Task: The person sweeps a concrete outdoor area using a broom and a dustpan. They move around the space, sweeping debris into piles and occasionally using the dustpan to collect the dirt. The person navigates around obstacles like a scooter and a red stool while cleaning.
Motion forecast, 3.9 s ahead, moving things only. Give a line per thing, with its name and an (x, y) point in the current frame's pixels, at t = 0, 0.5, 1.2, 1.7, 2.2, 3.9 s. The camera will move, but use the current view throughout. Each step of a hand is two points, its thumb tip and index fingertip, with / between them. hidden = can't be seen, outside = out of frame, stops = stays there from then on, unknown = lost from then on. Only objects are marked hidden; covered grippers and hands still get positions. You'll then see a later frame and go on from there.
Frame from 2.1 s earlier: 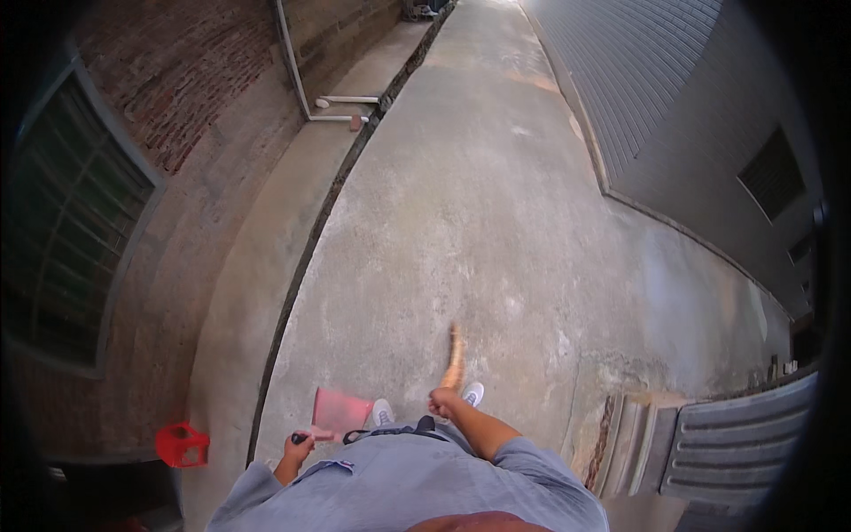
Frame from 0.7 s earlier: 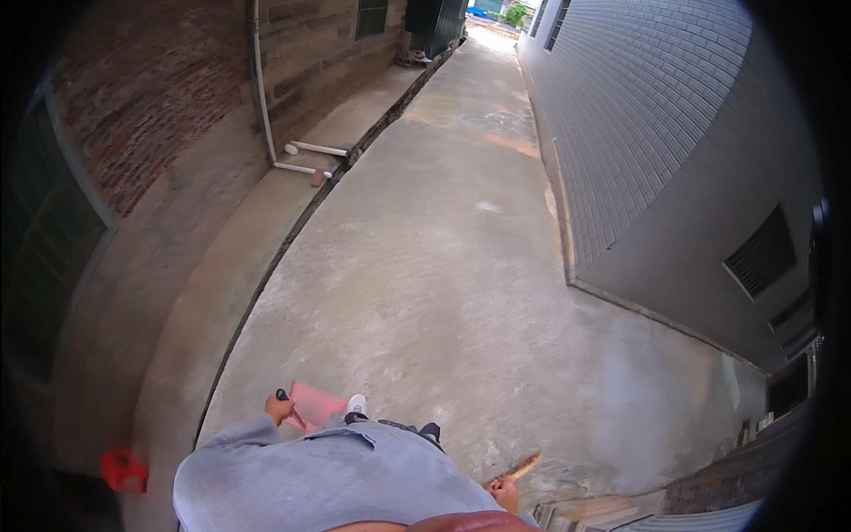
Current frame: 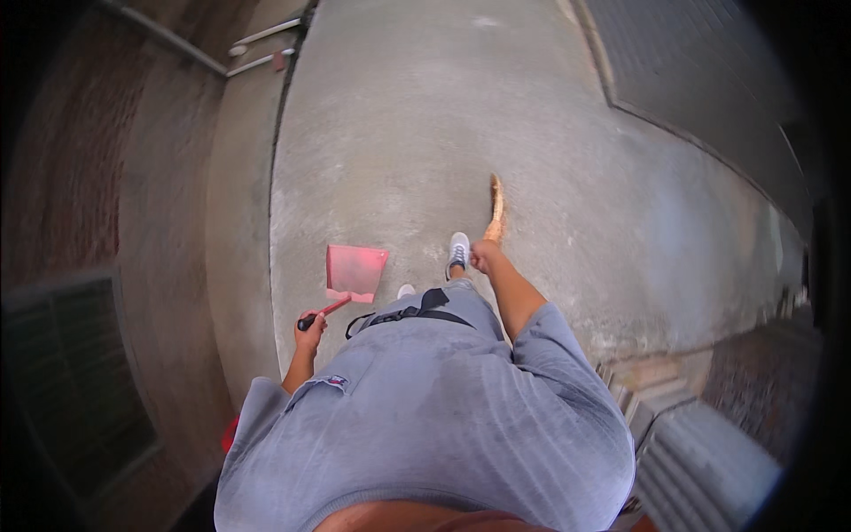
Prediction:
straw broom: (496, 213) (370, 158) (603, 171) (577, 247) (582, 169) outside
red long-handled dustpan: (354, 274) (359, 319) (402, 179) (419, 63) (438, 49) (349, 31)
left hand: (322, 315)/(320, 315) (341, 359)/(342, 361) (353, 189)/(352, 196) (393, 73)/(390, 77) (404, 44)/(404, 48) (350, 39)/(349, 40)
right hand: (470, 242)/(472, 245) (404, 176)/(406, 174) (591, 203)/(592, 203) (559, 243)/(558, 248) (593, 161)/(591, 165) outside

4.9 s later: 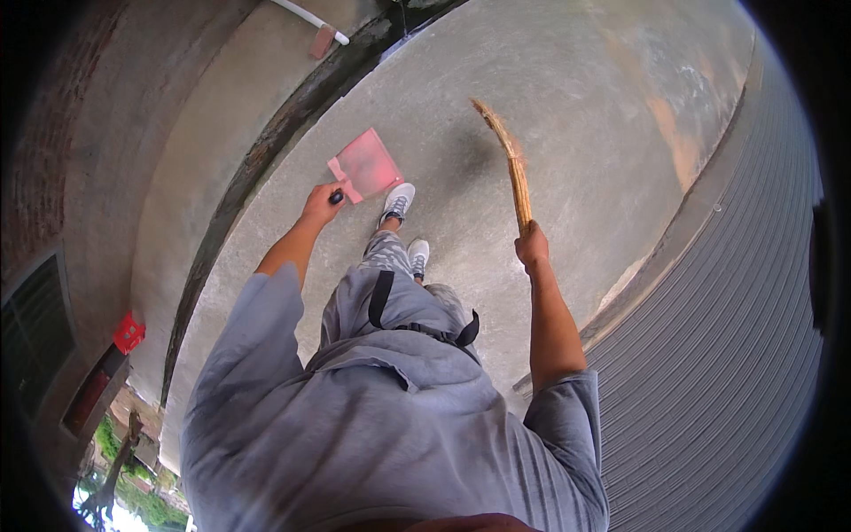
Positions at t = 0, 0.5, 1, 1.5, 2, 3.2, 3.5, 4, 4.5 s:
straw broom: (512, 157) (458, 179) (452, 177) (471, 177) (474, 200) (460, 279) (464, 285) (398, 417) (236, 314)
red long-handled dustpan: (364, 168) (374, 153) (374, 150) (372, 155) (356, 160) (412, 159) (439, 152) (457, 176) (486, 202)
left hand: (342, 201)/(345, 188) (356, 167)/(356, 161) (350, 171)/(354, 162) (341, 174)/(344, 167) (244, 242)/(243, 236) (358, 111)/(360, 108) (361, 101)/(360, 100) (414, 88)/(409, 85) (523, 151)/(511, 143)
right hand: (523, 239)/(530, 222) (494, 269)/(498, 244) (454, 269)/(466, 249) (485, 285)/(497, 266) (478, 269)/(478, 262) (448, 304)/(445, 305) (439, 311)/(437, 310) (360, 380)/(364, 379) (239, 290)/(238, 293)

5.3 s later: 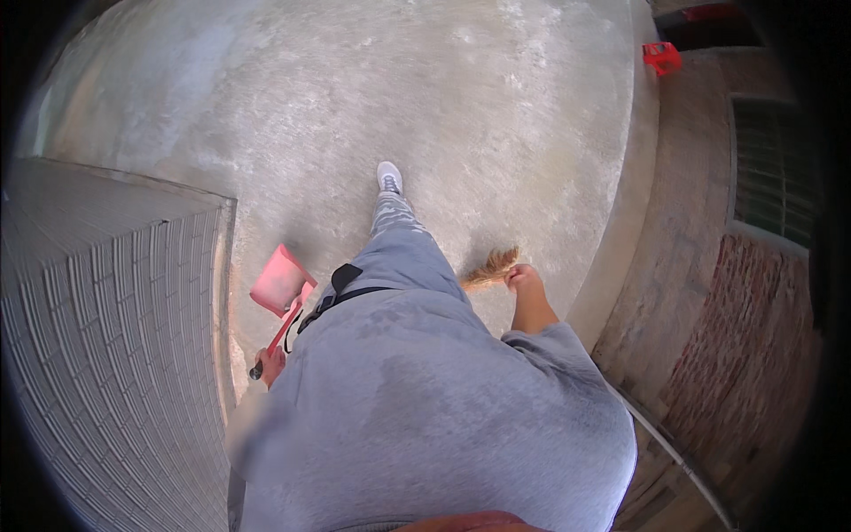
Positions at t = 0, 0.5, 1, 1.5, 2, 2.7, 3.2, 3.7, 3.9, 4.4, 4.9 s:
straw broom: (493, 273) (493, 166) (427, 37) (428, 25) outside outside (196, 1) outside outside outside (146, 23)
red long-handled dustpan: (282, 285) (267, 213) (244, 135) (236, 94) (209, 74) (188, 78) (168, 102) (144, 94) (140, 93) (123, 80) (123, 99)
left hand: (272, 352)/(265, 353) (245, 288)/(247, 289) (225, 180)/(224, 185) (214, 140)/(208, 138) (194, 108)/(190, 110) (181, 106)/(177, 112) (169, 126)/(165, 131) (136, 122)/(132, 125) (131, 115)/(126, 120) (112, 91)/(108, 97) (122, 105)/(118, 113)
right hand: (516, 273)/(520, 274) (501, 133)/(507, 132) (449, 57)/(451, 54) (432, 33)/(434, 30) outside outside outside outside outside outside (173, 6)/(172, 5)

